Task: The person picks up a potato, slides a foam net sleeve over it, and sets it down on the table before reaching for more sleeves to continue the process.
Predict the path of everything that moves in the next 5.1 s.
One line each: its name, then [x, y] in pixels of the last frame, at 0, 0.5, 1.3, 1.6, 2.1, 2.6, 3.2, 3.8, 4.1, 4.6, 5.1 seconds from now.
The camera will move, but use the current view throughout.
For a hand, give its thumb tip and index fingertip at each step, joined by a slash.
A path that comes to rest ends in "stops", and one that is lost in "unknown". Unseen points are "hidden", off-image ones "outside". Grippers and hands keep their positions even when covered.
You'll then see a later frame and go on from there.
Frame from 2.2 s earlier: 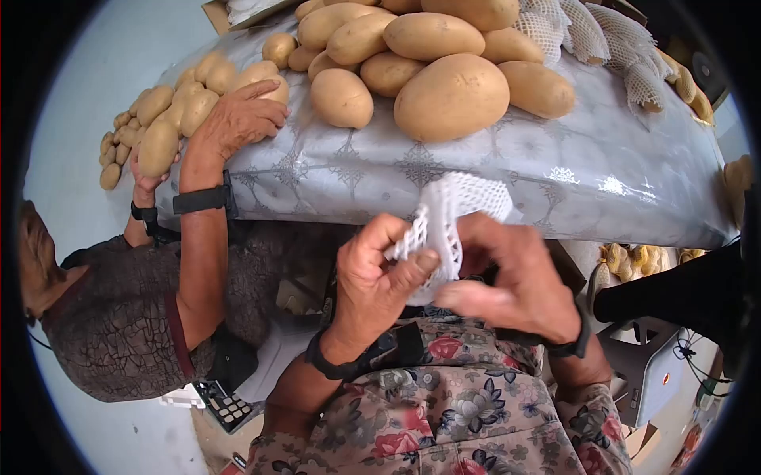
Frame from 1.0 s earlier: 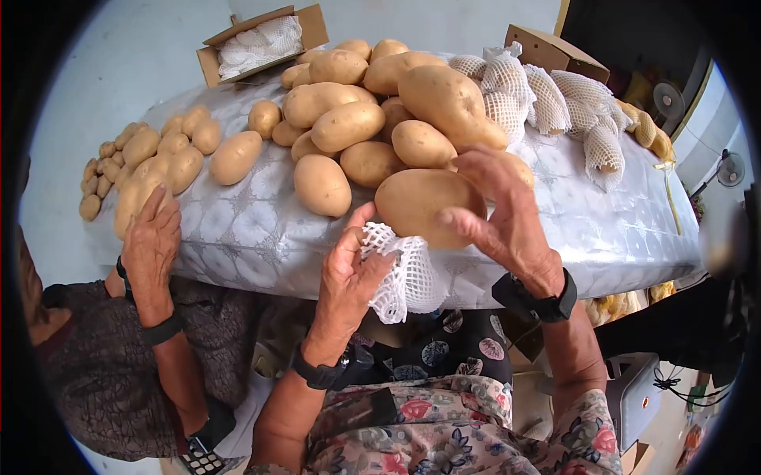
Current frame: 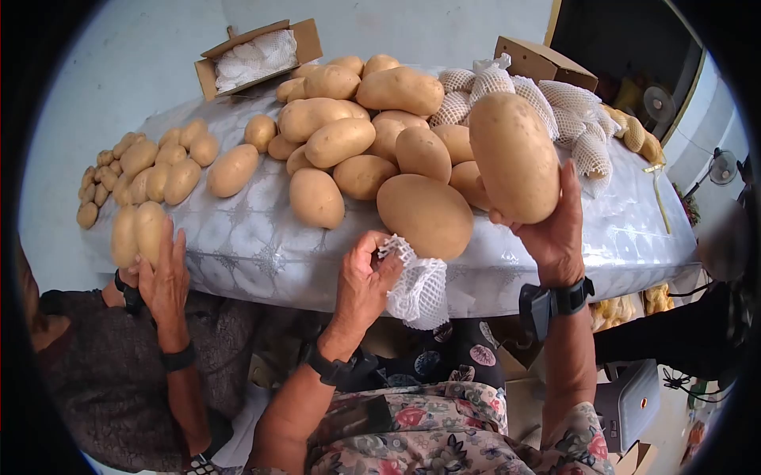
white foam net sleeve: [415, 285] [391, 292] [343, 331] [343, 341] [367, 342] [420, 366] [399, 373] [398, 376] [407, 379] [397, 388] [404, 367]
large long potato: [514, 157] [490, 295] [394, 369] [399, 349] [383, 376] [427, 391] [408, 396] [397, 391] [403, 396] [400, 401] [404, 378]
left hand: [402, 252]/[394, 246] [367, 264]/[362, 262] [332, 351]/[323, 349] [347, 363]/[335, 357] [352, 367]/[347, 358] [396, 415]/[398, 404] [381, 400]/[375, 370] [384, 416]/[387, 355] [391, 427]/[389, 365] [390, 442]/[371, 384] [392, 422]/[375, 360]
right hand: [573, 158]/[518, 145] [546, 294]/[480, 269] [431, 365]/[398, 313] [417, 366]/[431, 296] [411, 408]/[407, 333] [446, 401]/[424, 358] [433, 400]/[411, 372] [433, 439]/[404, 398] [460, 406]/[431, 365] [430, 433]/[394, 373] [431, 416]/[411, 339]

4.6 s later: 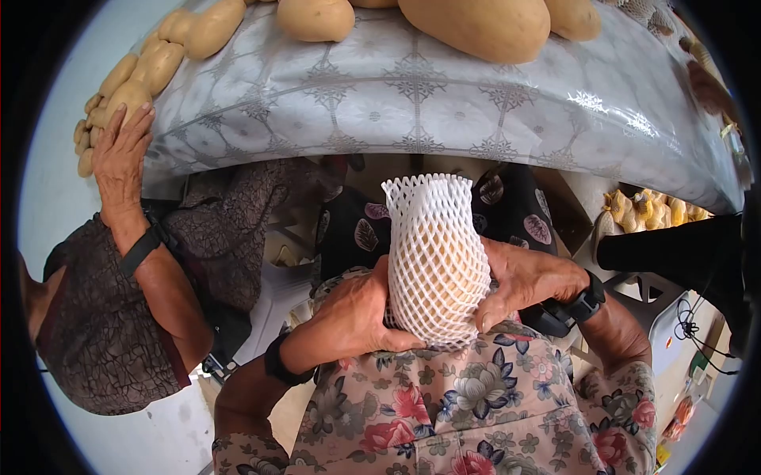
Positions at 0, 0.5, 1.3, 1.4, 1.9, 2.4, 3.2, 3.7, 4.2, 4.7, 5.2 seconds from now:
white foam net sleeve: [435, 261] [436, 230] [519, 155] [577, 116] hidden [675, 54] [666, 41] stops
large long potato: [439, 280] [439, 247] [519, 176] [576, 133] hidden [675, 56] [666, 43] stops
large oval potato: [474, 20] [474, 20] [474, 20] [474, 20] [474, 20] [474, 20] [474, 20] [474, 20] [461, 12] [553, 35] [609, 8]
left hand: [421, 340]/[400, 255] [426, 313]/[405, 218] [476, 264]/[454, 140] [478, 259]/[476, 161] [449, 238]/[459, 204] [443, 256]/[455, 223] [439, 257]/[451, 228] [461, 230]/[466, 196] [418, 131]/[409, 96] [433, 112]/[423, 80] [446, 146]/[450, 123]
right hand: [479, 337]/[431, 238] [485, 311]/[457, 185] [600, 219]/[524, 119] [660, 172]/[572, 92] unknown

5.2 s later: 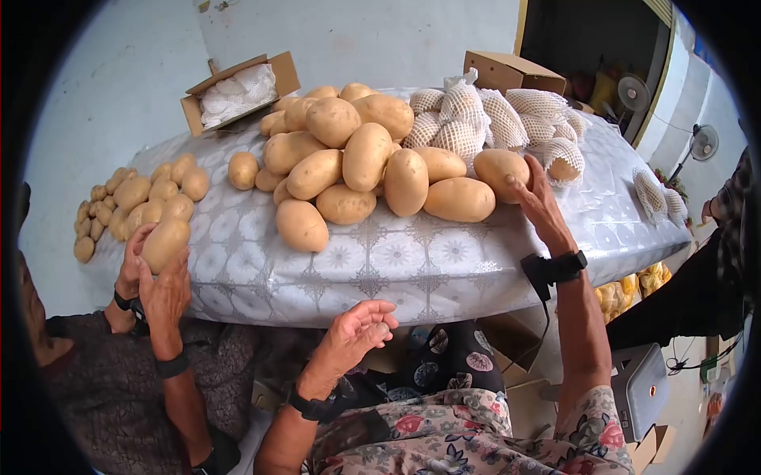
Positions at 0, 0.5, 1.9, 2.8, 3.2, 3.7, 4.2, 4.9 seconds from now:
slender oblong potato: [405, 182] [408, 241] [402, 198] stops
medium oblong potato: [366, 156] [392, 181] [402, 135] [400, 143] stops
left hand: [388, 327]/[391, 309] [354, 295]/[341, 264] [373, 316]/[372, 300] [322, 290]/[317, 272] [337, 289]/[334, 270] [336, 285]/[333, 270] [335, 284]/[336, 272] [316, 265]/[317, 260]
right hand: [508, 178]/[527, 157] [414, 226]/[415, 187] [401, 138]/[411, 112] [492, 227]/[491, 220] [494, 225]/[493, 223] [494, 221]/[495, 225] [490, 220]/[492, 226] [502, 210]/[506, 231]

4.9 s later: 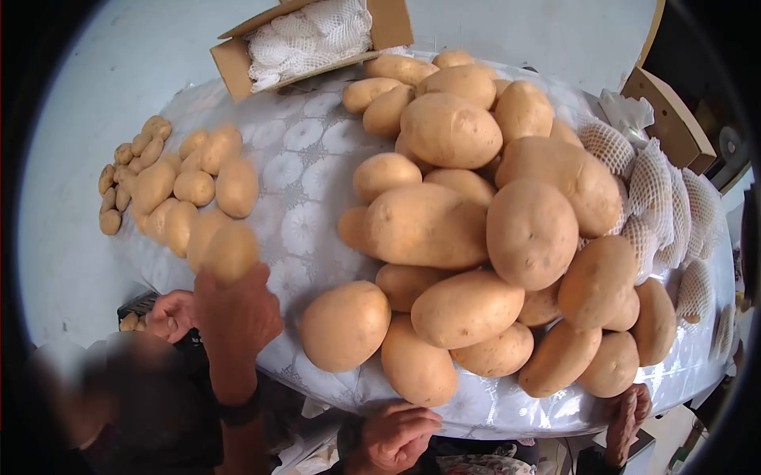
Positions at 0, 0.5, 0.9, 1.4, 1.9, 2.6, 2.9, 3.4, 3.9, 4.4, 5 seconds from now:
left hand: [430, 420]/[435, 424] [306, 307]/[319, 288] [225, 214]/[243, 208] [227, 154]/[242, 150] [196, 112]/[217, 106] [313, 291]/[318, 277] [306, 281]/[314, 273] [218, 251]/[243, 178] [311, 286]/[319, 286] [304, 288]/[313, 284] [307, 291]/[315, 290]

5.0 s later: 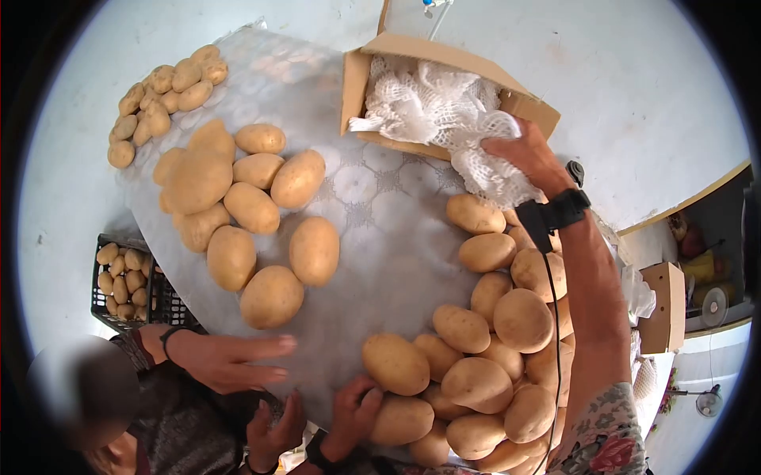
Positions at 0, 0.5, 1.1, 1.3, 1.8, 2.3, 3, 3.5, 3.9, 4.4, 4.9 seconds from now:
bunch of white foam net sleeves: [493, 160] [562, 173] [458, 454] [467, 452] outside [606, 455] [592, 429] [588, 442] stops
left hand: [376, 390]/[379, 388] [375, 390]/[379, 387] outside/[414, 431] outside/[427, 441] outside/[515, 445] outside outside outside/[365, 464] [339, 464]/[339, 457] [323, 472]/[322, 466] outside
right hand: [484, 143]/[490, 129] [588, 189]/[569, 156] outside/[474, 437] [498, 471]/[512, 424] outside/[590, 452] [611, 456]/[626, 449] [584, 436]/[603, 420] [588, 473]/[590, 469] outside outside outside

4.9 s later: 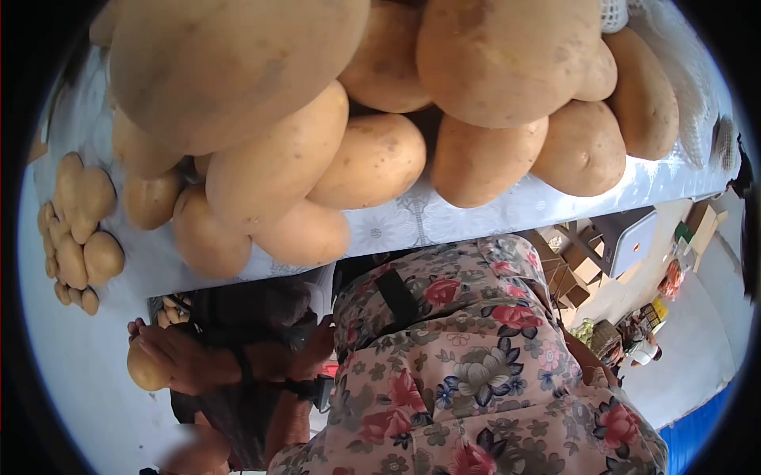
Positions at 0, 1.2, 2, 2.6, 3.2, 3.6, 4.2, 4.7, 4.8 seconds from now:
bunch of white foam net sleeves: [684, 83] [684, 83] [684, 83] [684, 83] [684, 83] [684, 83] [684, 83] [691, 69] hidden
left hand: [333, 328]/[342, 320] [336, 359]/[348, 351] [370, 350]/[370, 347] [373, 342]/[372, 338] [358, 312]/[354, 300] [394, 284]/[389, 269] [414, 301]/[414, 295] [461, 326]/[465, 316] [455, 323]/[459, 313]
right hand: [544, 337]/[543, 332] [530, 340]/[530, 337] [511, 320]/[511, 319] [504, 277]/[505, 277] [539, 242]/[536, 227] [517, 233]/[521, 221] [563, 332]/[558, 315] unknown

